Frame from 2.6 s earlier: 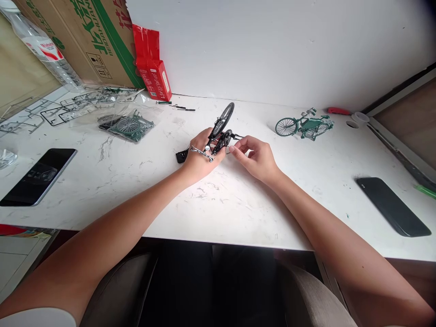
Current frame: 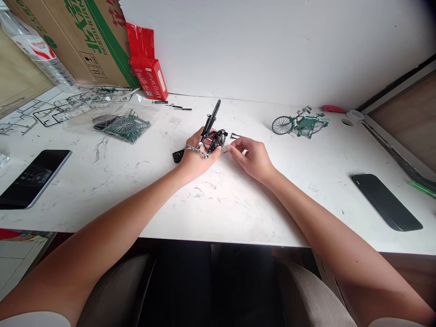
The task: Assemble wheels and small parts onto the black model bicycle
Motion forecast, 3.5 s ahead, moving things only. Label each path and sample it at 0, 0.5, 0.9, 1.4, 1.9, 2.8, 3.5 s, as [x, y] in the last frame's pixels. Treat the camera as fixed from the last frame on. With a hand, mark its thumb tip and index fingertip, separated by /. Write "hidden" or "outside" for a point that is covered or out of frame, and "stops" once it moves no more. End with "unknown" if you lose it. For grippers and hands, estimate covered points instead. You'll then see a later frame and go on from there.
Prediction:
left hand: [220, 148]/[219, 136] [221, 149]/[220, 138] [222, 150]/[222, 140] [221, 149]/[221, 139] [222, 150]/[222, 140] [224, 152]/[223, 141] [222, 155]/[225, 144]

